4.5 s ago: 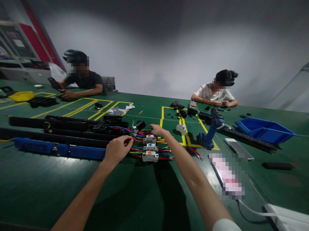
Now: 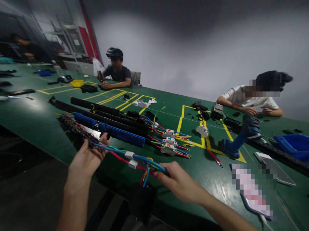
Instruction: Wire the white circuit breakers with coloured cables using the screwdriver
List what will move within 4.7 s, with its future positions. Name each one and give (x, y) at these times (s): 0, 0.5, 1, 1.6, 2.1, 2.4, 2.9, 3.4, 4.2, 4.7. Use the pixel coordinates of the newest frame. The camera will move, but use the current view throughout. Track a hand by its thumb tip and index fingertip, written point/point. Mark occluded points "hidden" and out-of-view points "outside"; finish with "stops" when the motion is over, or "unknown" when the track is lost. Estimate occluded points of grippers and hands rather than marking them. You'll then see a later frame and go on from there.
black power strip with red, blue and green cables: (89, 137) (89, 140) (88, 136) (93, 132) (94, 131) (94, 130) (91, 130) (94, 131) (89, 132) (92, 129)
left hand: (90, 139)/(104, 135) (104, 145)/(105, 133) (122, 139)/(126, 133) (106, 120)/(108, 115) (105, 119)/(105, 115) (110, 116)/(110, 112) (111, 122)/(108, 115) (107, 138)/(97, 121) (105, 135)/(97, 130) (106, 129)/(99, 124)
right hand: (154, 172)/(157, 182) (152, 180)/(159, 188) (151, 181)/(159, 189) (164, 167)/(160, 162) (160, 163)/(160, 163) (157, 158)/(160, 162) (160, 161)/(158, 157) (175, 175)/(176, 173) (170, 165)/(169, 160) (171, 163)/(169, 158)

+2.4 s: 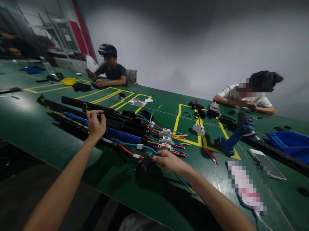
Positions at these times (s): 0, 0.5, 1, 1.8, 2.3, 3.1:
left hand: (104, 115)/(104, 111) (106, 122)/(103, 114) (102, 138)/(90, 121) (100, 135)/(91, 130) (100, 130)/(93, 124) (155, 147)/(156, 146)
right hand: (154, 158)/(157, 162) (157, 162)/(155, 157) (173, 175)/(173, 172) (167, 164)/(166, 160) (168, 163)/(166, 158) (179, 155)/(175, 154)

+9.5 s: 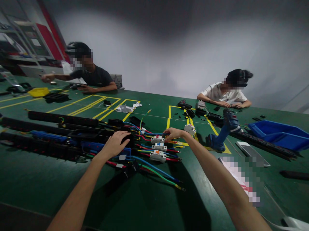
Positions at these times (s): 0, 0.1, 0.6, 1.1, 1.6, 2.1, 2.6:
black power strip with red, yellow and blue cables: (81, 121) (81, 121) (81, 121) (81, 121) (81, 121) (84, 121) (87, 117)
left hand: (129, 139)/(130, 133) (129, 139)/(130, 133) (130, 138)/(133, 134) (138, 140)/(142, 137) (138, 140)/(140, 138) stops
right hand: (166, 140)/(162, 135) (166, 140)/(162, 135) (168, 140)/(161, 134) (164, 137)/(161, 133) (158, 133)/(158, 131) (155, 131)/(156, 128) (156, 123)/(158, 121)

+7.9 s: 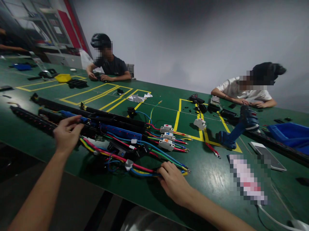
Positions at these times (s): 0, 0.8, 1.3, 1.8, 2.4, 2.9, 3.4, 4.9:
black power strip with red, yellow and blue cables: (58, 130) (66, 131) (68, 131) (64, 130) (63, 131) (59, 131) (71, 130) (71, 130)
left hand: (83, 123)/(77, 115) (114, 131)/(115, 127) (123, 127)/(126, 124) (88, 130)/(76, 125) (75, 129)/(75, 126) (84, 132)/(78, 127) (110, 132)/(109, 123) (152, 158)/(153, 163)
right hand: (161, 177)/(158, 175) (160, 176)/(155, 169) (159, 174)/(153, 161) (158, 175)/(153, 161) (160, 173)/(156, 162) (163, 171)/(159, 166) (162, 172)/(163, 168) (173, 169)/(173, 170)

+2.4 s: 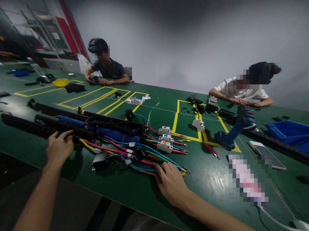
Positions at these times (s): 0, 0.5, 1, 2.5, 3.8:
left hand: (72, 134)/(72, 131) (81, 137)/(75, 132) (105, 136)/(104, 128) (150, 161)/(152, 166) (153, 160)/(157, 161)
right hand: (158, 176)/(154, 165) (161, 175)/(158, 169) (161, 175)/(161, 171) (172, 172)/(172, 173) (191, 138)/(191, 137)

